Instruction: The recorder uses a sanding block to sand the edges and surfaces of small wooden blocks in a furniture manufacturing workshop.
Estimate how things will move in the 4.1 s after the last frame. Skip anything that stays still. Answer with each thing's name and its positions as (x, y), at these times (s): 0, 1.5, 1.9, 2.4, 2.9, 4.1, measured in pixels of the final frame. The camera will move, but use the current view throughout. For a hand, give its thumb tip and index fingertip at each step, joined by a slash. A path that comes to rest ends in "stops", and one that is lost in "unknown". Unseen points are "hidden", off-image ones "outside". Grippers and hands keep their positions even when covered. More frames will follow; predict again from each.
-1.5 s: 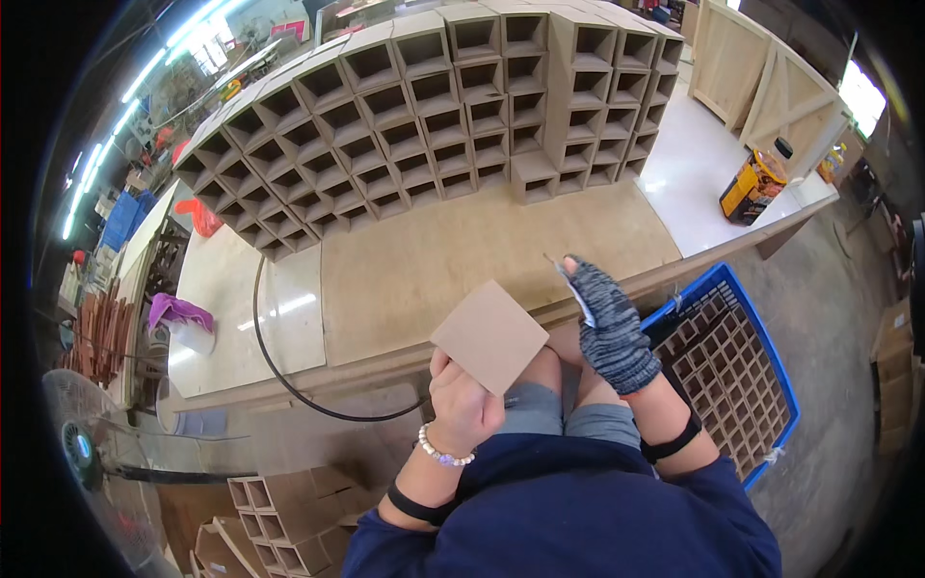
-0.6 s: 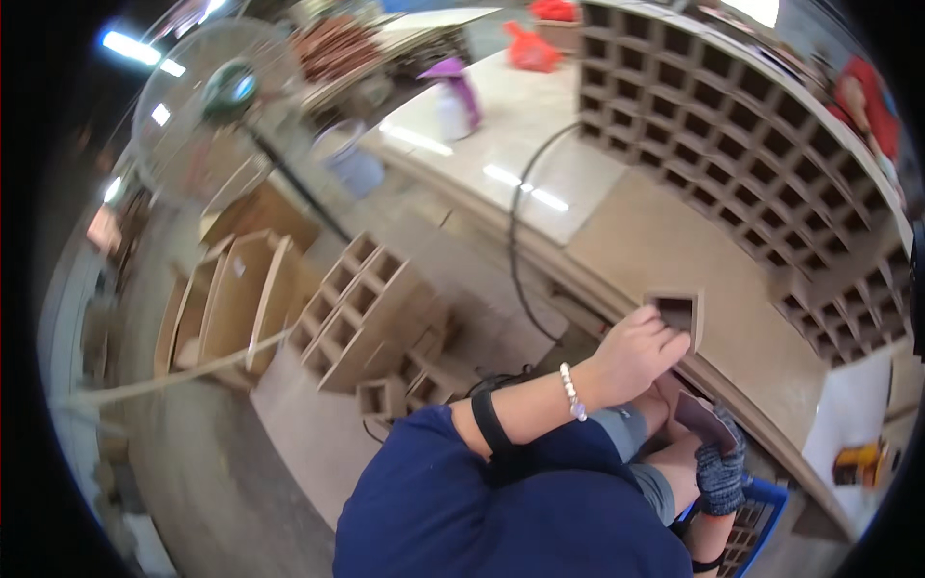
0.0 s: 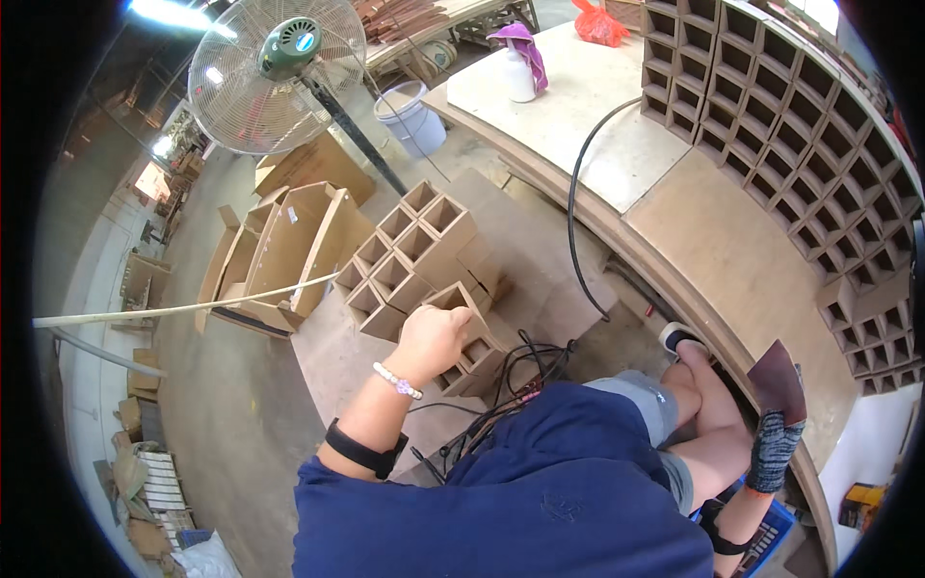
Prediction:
sandpaper sheet: (778, 383) (754, 396) (751, 395) (765, 400) (770, 442) (821, 438)
small open wooden box: (838, 302) (838, 302) (838, 302) (838, 302) (838, 302) (787, 309)
left hand: (464, 334)/(464, 324) (440, 348)/(431, 328) (443, 346)/(435, 333) (452, 328)/(430, 304) (762, 275)/(764, 245) (782, 291)/(785, 294)
right hand: (773, 414)/(787, 384) (748, 419)/(764, 390) (745, 418)/(758, 389) (748, 426)/(760, 402) (776, 449)/(779, 434) (789, 454)/(808, 438)

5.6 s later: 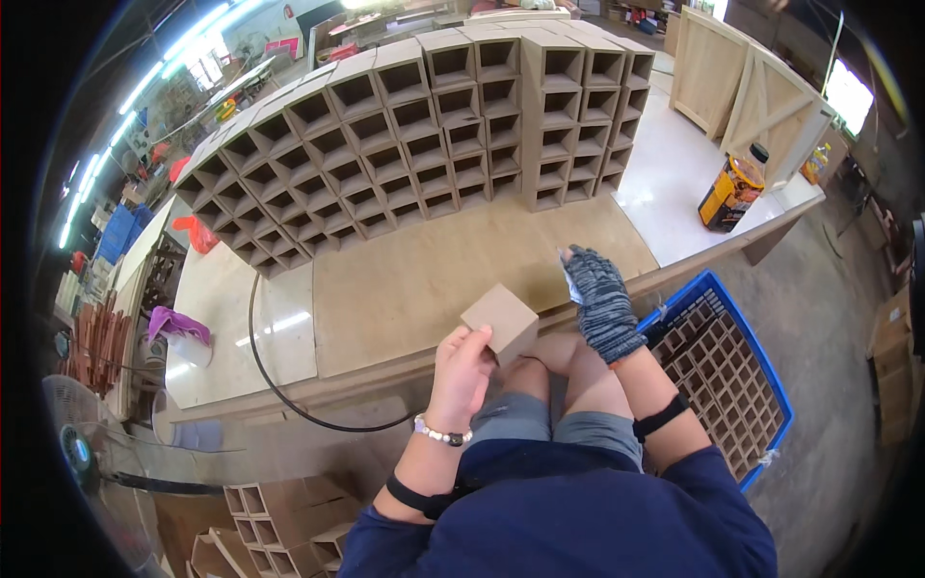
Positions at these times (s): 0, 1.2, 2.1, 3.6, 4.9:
sandpaper sheet: (571, 279) (556, 289) (554, 301) (503, 330) (518, 321)
small open wooden box: (500, 322) (499, 316) (506, 350) (488, 340) (487, 318)
left hand: (485, 326)/(497, 317) (495, 327)/(497, 308) (481, 332)/(500, 331) (504, 331)/(499, 325) (506, 335)/(506, 315)
right hand: (572, 278)/(561, 250) (556, 294)/(549, 269) (557, 307)/(541, 275) (509, 325)/(499, 285) (513, 321)/(501, 293)

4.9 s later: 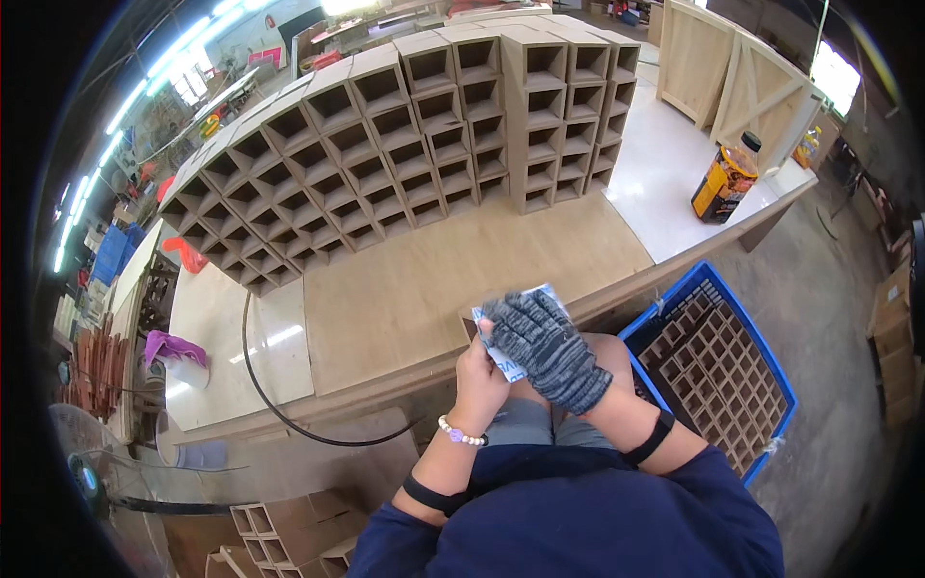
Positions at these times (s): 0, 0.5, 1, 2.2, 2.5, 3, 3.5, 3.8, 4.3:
sandpaper sheet: (516, 332) (545, 300) (527, 315) (521, 318) (516, 324) (557, 279) (501, 344) (521, 320) (509, 347)
left hand: (504, 346)/(504, 325) (513, 345)/(504, 352) (503, 337)/(510, 316) (505, 335)/(509, 318) (506, 343)/(503, 333) (505, 343)/(502, 323) (508, 358)/(499, 345) (513, 361)/(504, 354) (511, 363)/(504, 358)
right hand: (511, 332)/(497, 305) (536, 307)/(526, 279) (520, 331)/(501, 304) (520, 324)/(504, 295) (530, 320)/(515, 285) (566, 299)/(570, 255) (515, 335)/(498, 307) (538, 322)/(521, 292) (520, 353)/(497, 327)

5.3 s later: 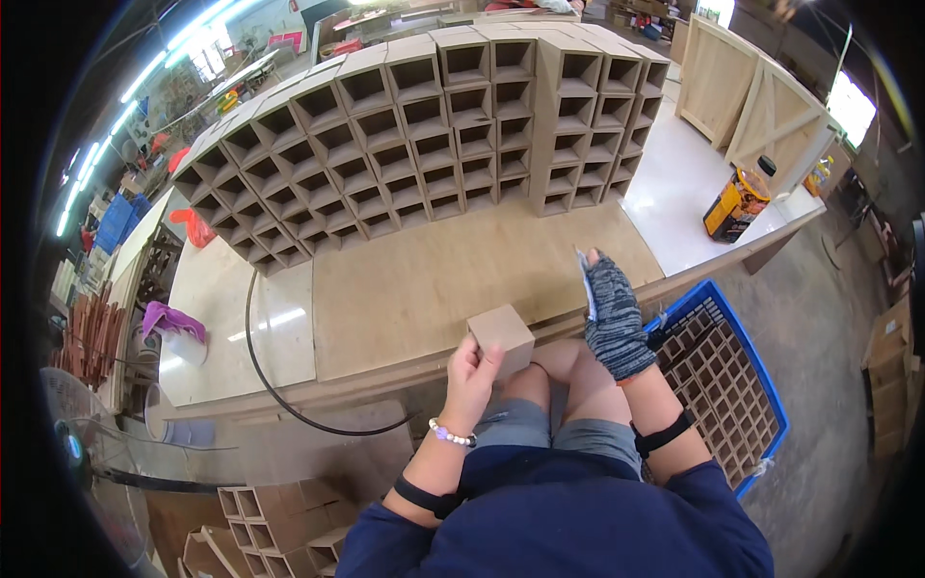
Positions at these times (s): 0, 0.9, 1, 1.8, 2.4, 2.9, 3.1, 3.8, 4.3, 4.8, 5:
sandpaper sheet: (587, 286) (513, 334) (519, 328) (519, 363) (542, 323) (562, 309) (571, 298) (542, 342) (564, 359) (561, 311) (540, 321)
small open wooden box: (500, 340) (485, 326) (487, 328) (493, 379) (505, 378) (506, 382) (501, 369) (499, 362) (482, 323) (311, 561) outside
left hand: (509, 348)/(504, 330) (484, 351)/(489, 321) (485, 352)/(489, 322) (460, 342)/(489, 345) (478, 343)/(501, 354) (472, 350)/(498, 353) (487, 371)/(497, 346) (490, 404)/(494, 365) (512, 363)/(494, 335) (339, 577)/(329, 572) outside
right hand: (590, 297)/(587, 257) (515, 347)/(515, 294) (522, 342)/(527, 287) (527, 386)/(498, 365) (543, 350)/(520, 328) (569, 317)/(550, 288) (585, 328)/(581, 271) (556, 346)/(541, 308) (551, 387)/(543, 356) (575, 344)/(566, 321) (567, 352)/(557, 331)

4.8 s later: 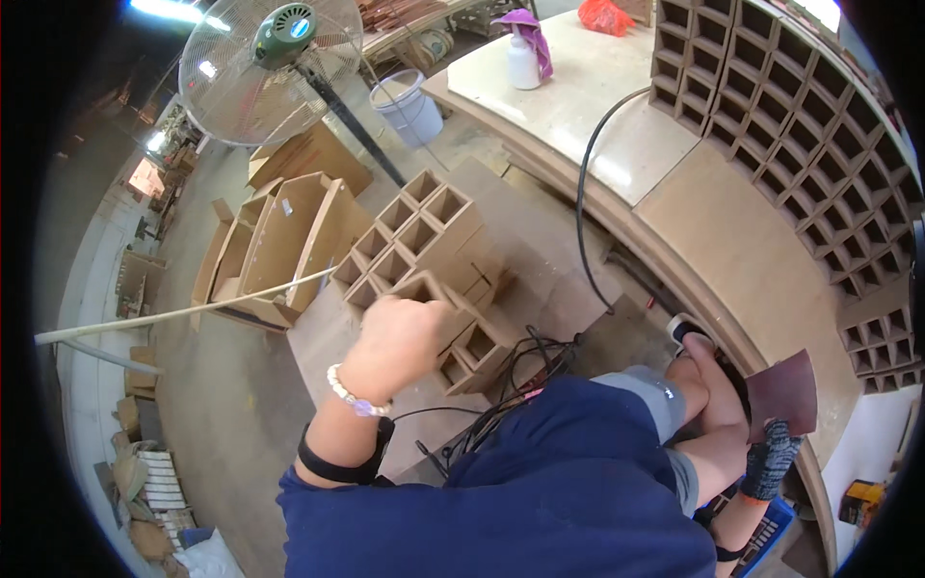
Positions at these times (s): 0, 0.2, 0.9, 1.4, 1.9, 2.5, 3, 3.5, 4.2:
sandpaper sheet: (782, 396) (769, 382) (755, 392) (771, 471) (660, 565) hidden hidden hidden hidden
small open wooden box: (423, 299) (407, 331) stops
left hand: (437, 339)/(435, 326) (425, 361)/(418, 348) (441, 366)/(427, 361) (690, 382)/(695, 361) (718, 399)/(728, 383) (785, 310)/(785, 303) (743, 354)/(745, 345) (747, 349)/(757, 337) (732, 340)/(745, 335)
right hand: (760, 425)/(774, 405) (752, 422)/(765, 402) (735, 426)/(743, 414) (755, 485)/(766, 475) (667, 568)/(660, 554) (564, 488)/(564, 488) (760, 360)/(760, 359) (813, 308)/(813, 307) (818, 292)/(819, 292)

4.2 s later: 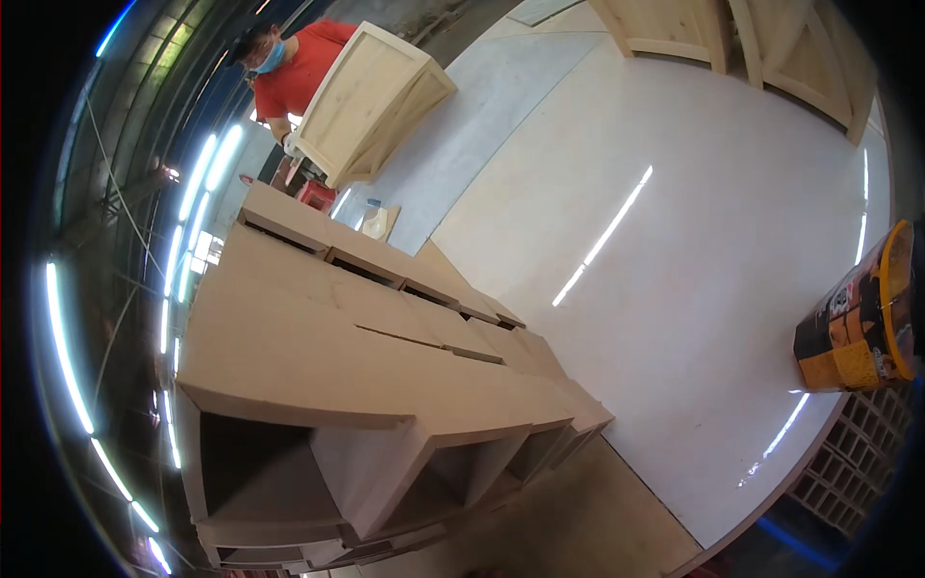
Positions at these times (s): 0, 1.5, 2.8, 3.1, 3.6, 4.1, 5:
sandpaper sheet: hidden hidden (559, 532) (580, 522) (564, 552) (570, 536) outside
small open wooden box: (239, 529) (239, 529) (239, 529) (239, 529) (239, 529) (239, 483) outside
left hand: outside outside/(524, 570) outside outside outside (218, 492)/(249, 440) outside
right hand: (511, 335)/(513, 324) (647, 557)/(637, 539) (564, 536)/(556, 521) (586, 519)/(579, 514) (574, 554)/(559, 538) (576, 529)/(563, 526) outside

